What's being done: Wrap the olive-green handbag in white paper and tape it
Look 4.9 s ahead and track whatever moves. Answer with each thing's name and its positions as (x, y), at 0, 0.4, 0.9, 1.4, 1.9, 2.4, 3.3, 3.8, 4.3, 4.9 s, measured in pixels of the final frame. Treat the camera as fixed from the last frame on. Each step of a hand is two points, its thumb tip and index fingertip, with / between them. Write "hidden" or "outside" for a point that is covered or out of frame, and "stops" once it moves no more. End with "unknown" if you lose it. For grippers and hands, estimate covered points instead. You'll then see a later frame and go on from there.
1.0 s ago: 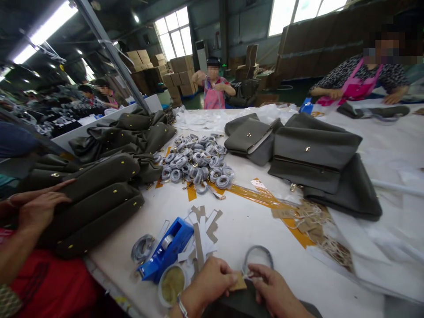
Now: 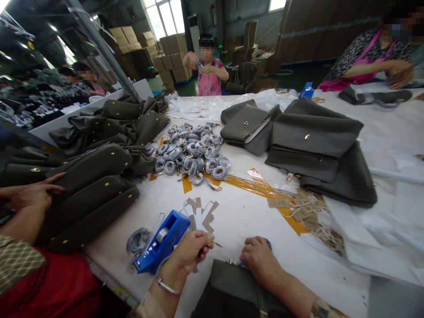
olive-green handbag: (242, 294) (242, 295) (253, 300) outside outside outside (256, 312) (257, 308) (257, 303) (256, 302)
brown cardboard tag: (217, 244) (224, 237) stops
left hand: (215, 235)/(210, 241) (226, 227)/(217, 216) (227, 297)/(244, 285) outside outside outside outside unknown
right hand: (241, 259)/(243, 265) (254, 265)/(245, 254) outside/(260, 298) outside/(260, 308) outside outside unknown

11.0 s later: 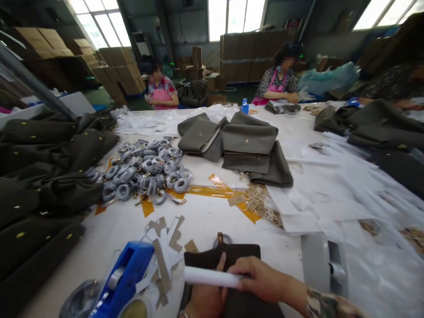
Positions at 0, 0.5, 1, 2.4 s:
olive-green handbag: (229, 287) (229, 295) (226, 299) (231, 300)
white foam tube: (217, 278) (214, 266) (213, 278) (230, 281)
left hand: (225, 285)/(225, 258) (224, 302)/(223, 295) (228, 306)/(225, 301) (228, 300)/(227, 283)
right hand: (241, 284)/(230, 279) (232, 272)/(230, 269) (234, 278)/(232, 282) (255, 299)/(247, 278)

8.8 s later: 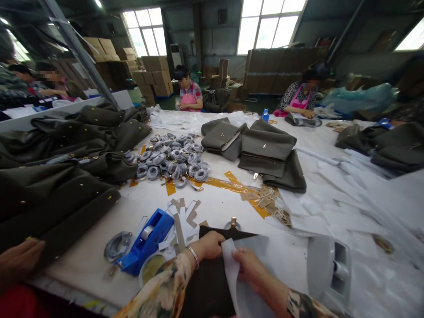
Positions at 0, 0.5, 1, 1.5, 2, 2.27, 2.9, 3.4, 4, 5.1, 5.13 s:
olive-green handbag: (222, 276) (231, 273) stops
white foam tube: (220, 252) (202, 250) (202, 250) (202, 250) hidden hidden hidden hidden hidden hidden hidden
white paper sheet: (248, 274) (238, 279) (237, 277) (237, 276) (233, 274) (227, 275) (232, 276) (234, 277) stops
left hand: (223, 248)/(227, 250) (210, 275)/(214, 250) (206, 277)/(203, 270) (208, 269)/(203, 253) (206, 254)/(209, 261) (193, 250)/(193, 259) (223, 258)/(229, 251) (235, 278)/(237, 252) (235, 282)/(227, 253) (222, 273)/(211, 254) (222, 272)/(211, 254)

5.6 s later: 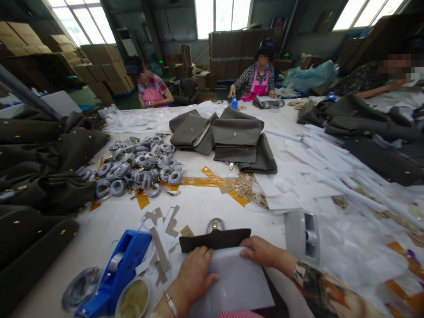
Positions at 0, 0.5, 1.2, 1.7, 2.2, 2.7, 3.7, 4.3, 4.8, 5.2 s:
white paper sheet: (232, 281) (220, 286) (218, 288) (221, 287) stops
left hand: (217, 280)/(213, 254) (223, 290)/(211, 260) (208, 278)/(206, 254) outside/(219, 258) (228, 309)/(219, 256) (227, 311)/(219, 257) (229, 306)/(220, 258) (228, 306)/(220, 258) (226, 300)/(220, 258) (227, 304)/(219, 260)
right hand: (243, 255)/(241, 256) (222, 271)/(219, 254) (222, 271)/(222, 254) (227, 277)/(219, 259) (224, 299)/(217, 277) (225, 287)/(221, 290) (229, 287)/(221, 283) stops

